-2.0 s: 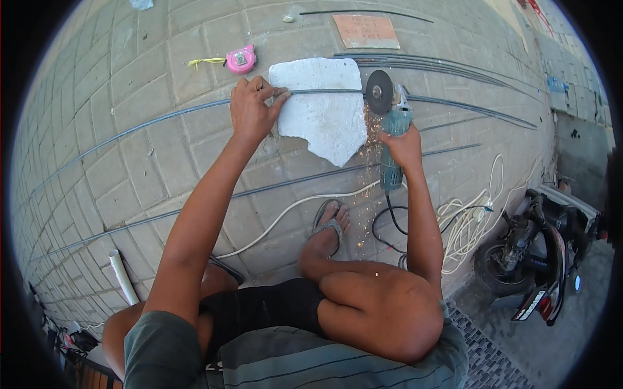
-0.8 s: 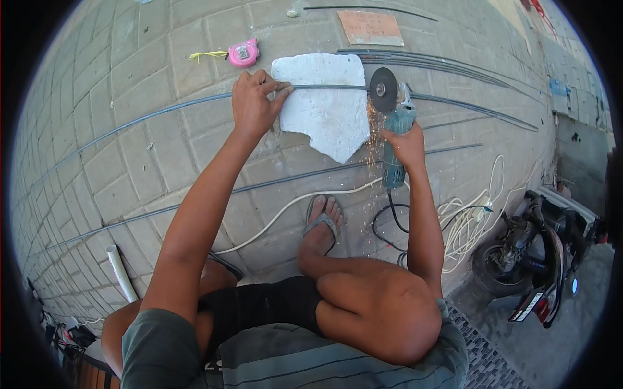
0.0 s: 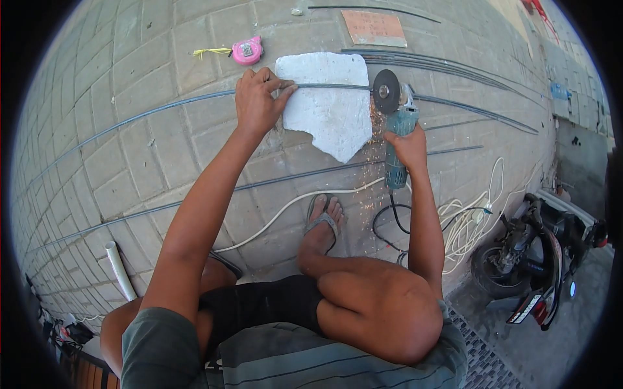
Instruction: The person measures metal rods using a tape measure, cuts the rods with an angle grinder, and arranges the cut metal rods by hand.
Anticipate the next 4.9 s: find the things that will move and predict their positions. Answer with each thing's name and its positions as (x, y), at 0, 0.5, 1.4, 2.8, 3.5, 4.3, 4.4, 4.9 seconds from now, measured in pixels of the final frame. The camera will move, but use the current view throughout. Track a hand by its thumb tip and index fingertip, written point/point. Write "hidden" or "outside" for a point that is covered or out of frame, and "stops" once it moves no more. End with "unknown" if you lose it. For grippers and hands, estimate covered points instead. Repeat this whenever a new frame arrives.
right hand: (386, 133)/(397, 122) (385, 135)/(396, 124) (384, 134)/(396, 123) (386, 133)/(396, 123) (385, 134)/(395, 124) (385, 134)/(394, 125) (385, 135)/(394, 125) (386, 140)/(393, 134)

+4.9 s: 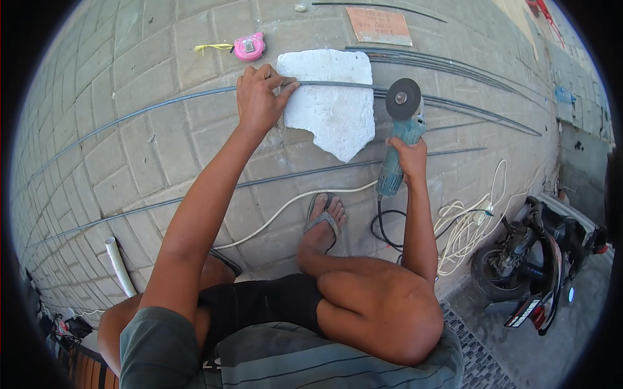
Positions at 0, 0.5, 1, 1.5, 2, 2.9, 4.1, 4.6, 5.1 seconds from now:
teal angle grinder: (402, 134) (426, 152) (432, 155) (425, 163) (434, 185) (436, 188) stops
left hand: (295, 88)/(288, 82) (359, 149)/(370, 129) (383, 201)/(397, 190) (399, 219)/(389, 184) (380, 206)/(383, 186) (352, 224)/(359, 207) (351, 216)/(353, 201) (353, 217)/(353, 205) (354, 209)/(352, 199)
right hand: (389, 140)/(396, 134) (420, 144)/(417, 144) (421, 148)/(417, 148) (411, 166)/(416, 161) (422, 184)/(431, 185) (427, 189)/(432, 190) (397, 149)/(402, 139) (412, 103)/(410, 87) (416, 102)/(412, 93)

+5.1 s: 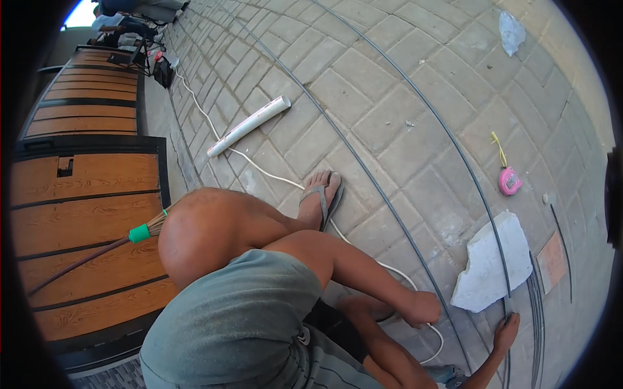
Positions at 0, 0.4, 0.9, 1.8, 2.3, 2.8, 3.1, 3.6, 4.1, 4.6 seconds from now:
bundle of cut metal rods: (507, 355) (508, 371) (498, 367) (492, 365) (487, 304) (486, 295) (484, 294) (491, 299) stops
left hand: (414, 327)/(421, 321) (414, 328)/(423, 322) (425, 329)/(434, 323) (409, 341)/(416, 336) (403, 333)/(415, 328) (411, 328)/(423, 321) (407, 329)/(419, 323) (407, 330)/(419, 325) (407, 332)/(417, 328) (404, 336)/(413, 333)
right hand: (505, 324)/(511, 317) (502, 321)/(508, 318) (488, 339)/(499, 333) (486, 332)/(491, 330) (454, 225)/(468, 232) (443, 202)/(457, 205) (442, 207)/(459, 204) (466, 251)/(483, 249) (482, 297)/(490, 299) (480, 314)/(486, 316)

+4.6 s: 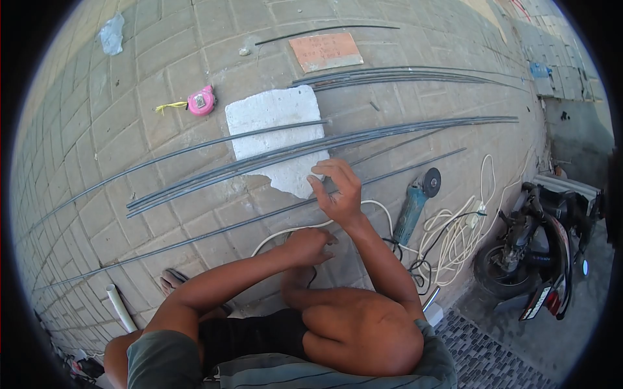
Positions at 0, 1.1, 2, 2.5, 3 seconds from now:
left hand: (330, 258)/(333, 243) (329, 257)/(332, 242) (326, 254)/(328, 239) (322, 253)/(320, 245) (323, 251)/(322, 240)
right hand: (313, 178)/(316, 171) (312, 180)/(315, 174) (305, 187)/(310, 182) (308, 196)/(314, 191) (373, 179)/(375, 176)

